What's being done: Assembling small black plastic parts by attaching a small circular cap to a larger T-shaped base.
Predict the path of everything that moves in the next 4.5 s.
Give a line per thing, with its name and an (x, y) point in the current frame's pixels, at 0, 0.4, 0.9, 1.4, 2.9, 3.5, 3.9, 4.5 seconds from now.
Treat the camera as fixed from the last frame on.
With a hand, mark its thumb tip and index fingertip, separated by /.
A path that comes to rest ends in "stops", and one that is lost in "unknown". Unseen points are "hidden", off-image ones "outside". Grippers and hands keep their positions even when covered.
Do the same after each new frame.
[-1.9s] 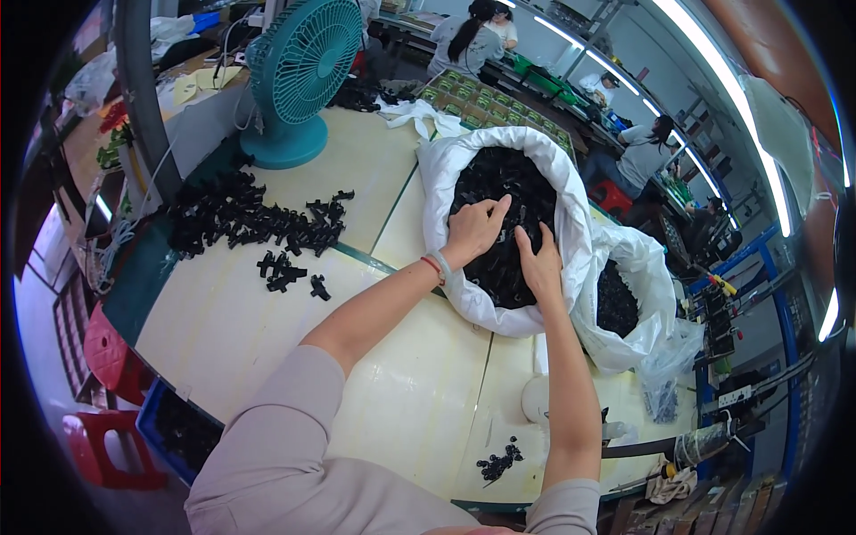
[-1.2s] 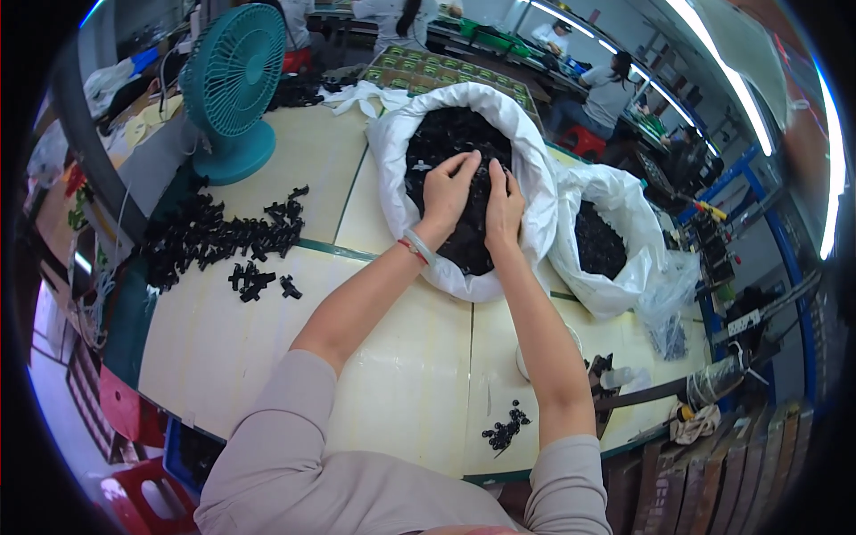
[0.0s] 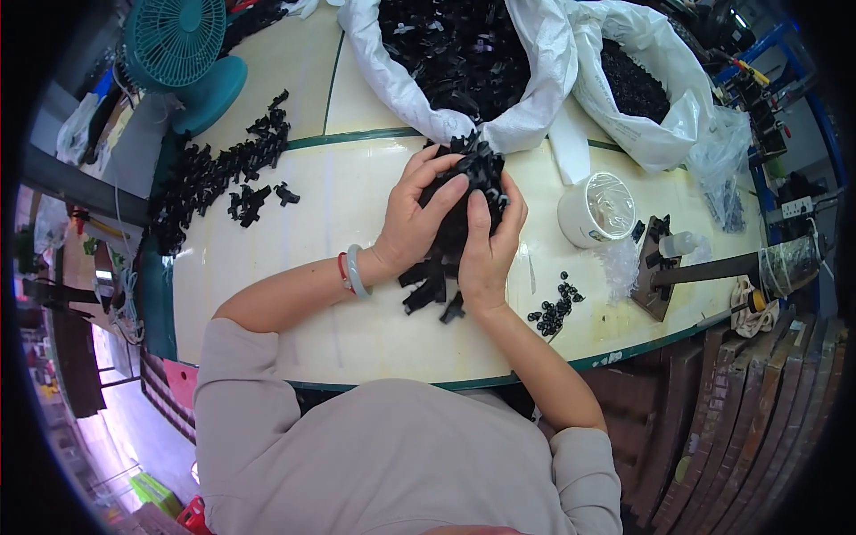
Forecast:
bunch of black plastic parts: (459, 214) (455, 215) (476, 210) stops
left hand: (459, 183)/(466, 165) (418, 158)/(439, 150) (409, 175)/(432, 166) (396, 165)/(420, 153) (427, 263)/(426, 224) (423, 248)/(423, 208) (418, 214)/(408, 201) (411, 330)/(403, 288)
right hand: (475, 197)/(503, 175) (533, 209)/(517, 182) (565, 240)/(539, 211) (549, 418)/(543, 415) (476, 364)/(473, 340) (474, 305)/(493, 259) (470, 325)/(480, 288) (517, 349)/(517, 337)

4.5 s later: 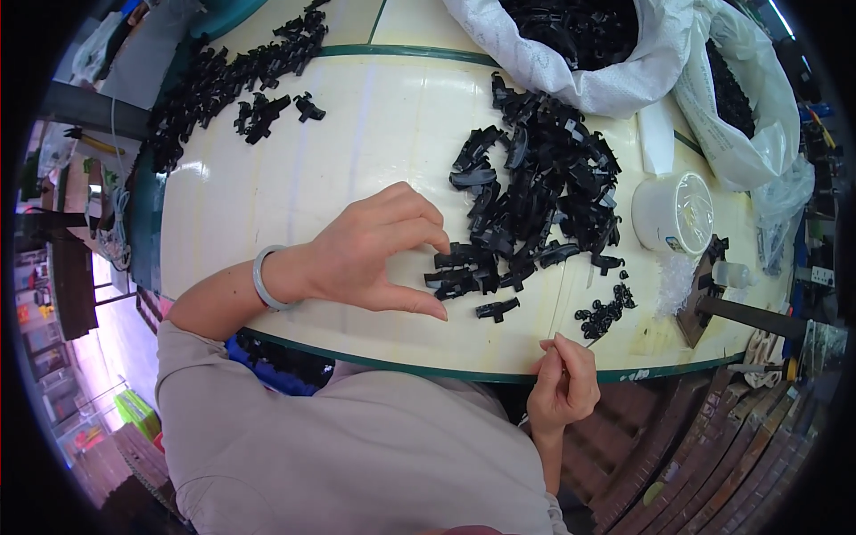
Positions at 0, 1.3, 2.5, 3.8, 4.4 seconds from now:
small round black cap: hidden hidden (669, 293) (618, 258) (587, 246)
left hand: (439, 306)/(441, 253) (445, 250)/(465, 239) (530, 251)/(554, 245) (550, 244)/(566, 232) (554, 248)/(570, 236)
right hand: (551, 349)/(557, 338) (671, 295)/(670, 295) (669, 304)/(678, 286) (629, 268)/(636, 249) (593, 259)/(597, 241)

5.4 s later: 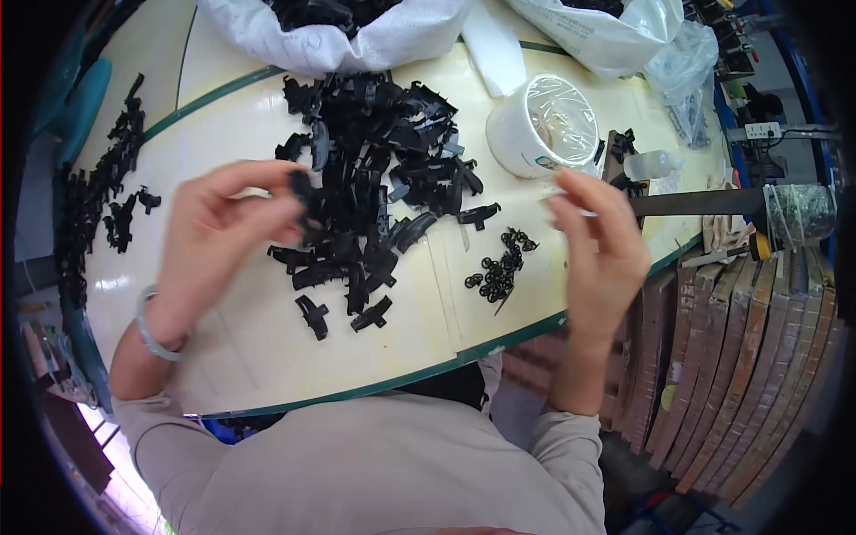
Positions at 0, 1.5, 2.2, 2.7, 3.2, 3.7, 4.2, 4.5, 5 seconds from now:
black T-shaped base: (305, 203) (181, 220) stops
black T-shaped base: (313, 316) (314, 310) (374, 295) (369, 293) (366, 288) (352, 257) (370, 264) (380, 269) (381, 270)
small round black cap: hidden hidden (557, 218) (566, 212) (600, 177) (547, 116) (453, 237) (418, 246) (394, 251)
left hand: (284, 209)/(298, 178) (302, 343)/(297, 330) (366, 311)/(389, 294) (364, 310)/(381, 296) (356, 304)/(379, 279) (349, 266)/(373, 251) (357, 270)/(385, 252) (366, 275)/(394, 257) unknown
right hand: (555, 201)/(566, 172) (519, 233)/(520, 216) (558, 224)/(566, 213) (561, 226)/(571, 208) (592, 194)/(609, 174) (578, 143)/(565, 119) (465, 246)/(470, 221) (427, 256)/(424, 240) (408, 263)/(402, 243)

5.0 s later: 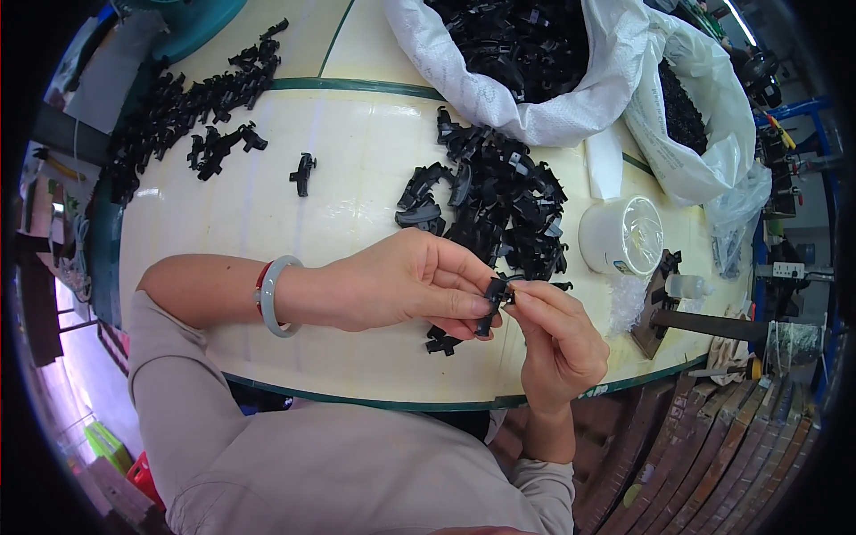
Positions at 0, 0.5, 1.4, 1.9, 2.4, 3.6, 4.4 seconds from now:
black T-shaped base: (486, 304) (484, 305) (281, 190) (301, 183) stops
black T-shaped base: hidden hidden (396, 269) (396, 269) (394, 261) (454, 293) (469, 299)
small round black cap: hidden hidden hidden (597, 326) (593, 323) (641, 238) (597, 303)
right hand: (511, 307)/(522, 291) (508, 315)/(513, 297) (577, 320)/(582, 315) (599, 330)/(606, 325) (580, 334)/(598, 321) (648, 253)/(655, 245) (588, 314)/(606, 298)

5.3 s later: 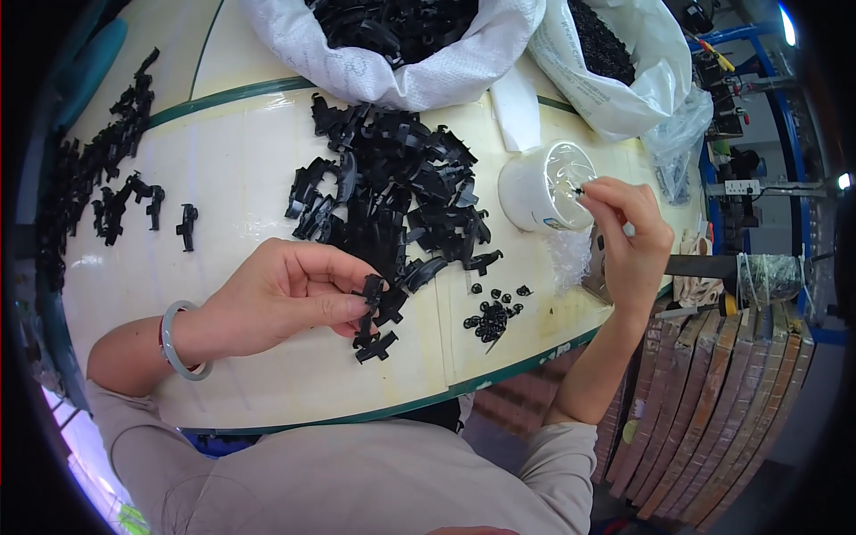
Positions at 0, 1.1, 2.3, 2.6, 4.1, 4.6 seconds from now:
black T-shaped base: (370, 305) (378, 299) (203, 244) (206, 228) stops
black T-shaped base: (332, 310) (332, 310) (332, 310) (332, 310) (329, 297) (334, 280)
small round black cap: (579, 191) (401, 282) hidden hidden hidden hidden
small round black cap: hidden hidden (512, 283) (564, 283) (574, 191) (520, 266)
left hand: (359, 310)/(381, 287) (374, 301)/(398, 283) (187, 245)/(186, 218) (295, 303)/(294, 275) (310, 315)/(325, 285) (323, 283)/(341, 274)
right hand: (590, 204)/(592, 190) (414, 290)/(414, 274) (528, 296)/(531, 286) (568, 295)/(567, 284) (589, 201)/(590, 187) (517, 279)/(528, 261)

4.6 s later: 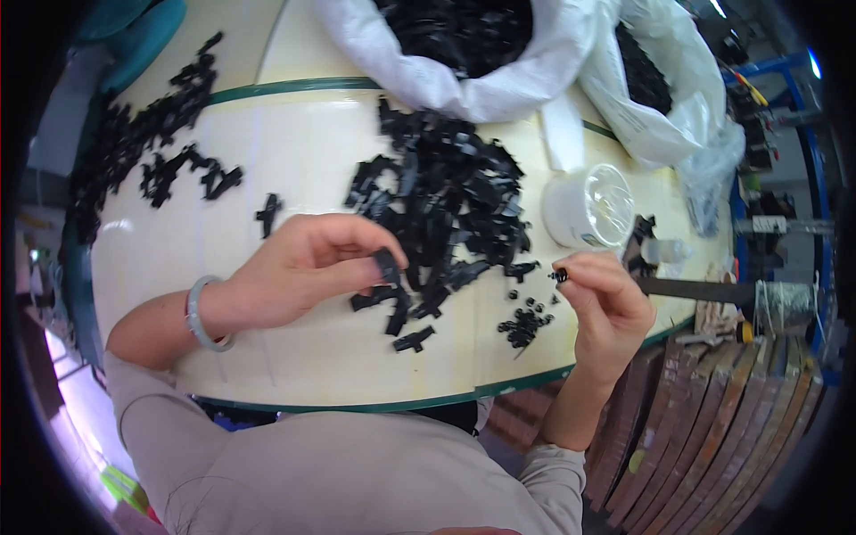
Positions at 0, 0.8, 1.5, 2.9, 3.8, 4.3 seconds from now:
black T-shaped base: (388, 267) (414, 290) (362, 279) (287, 222) stops
black T-shaped base: hidden hidden hidden (386, 265) (389, 316) (393, 325)
small round black cap: (559, 276) (427, 276) hidden hidden hidden hidden
small round black cap: hidden hidden hidden (578, 285) (619, 210) (621, 242)
left hand: (376, 269)/(394, 263) (398, 283)/(425, 269) (351, 273)/(371, 253) (356, 285)/(375, 266) (377, 305)/(397, 310) (378, 328)/(405, 292)
right hand: (555, 288)/(567, 271) (435, 285)/(437, 270) (451, 300)/(466, 270) (583, 296)/(585, 278) (626, 223)/(633, 212) (616, 257)/(623, 241)

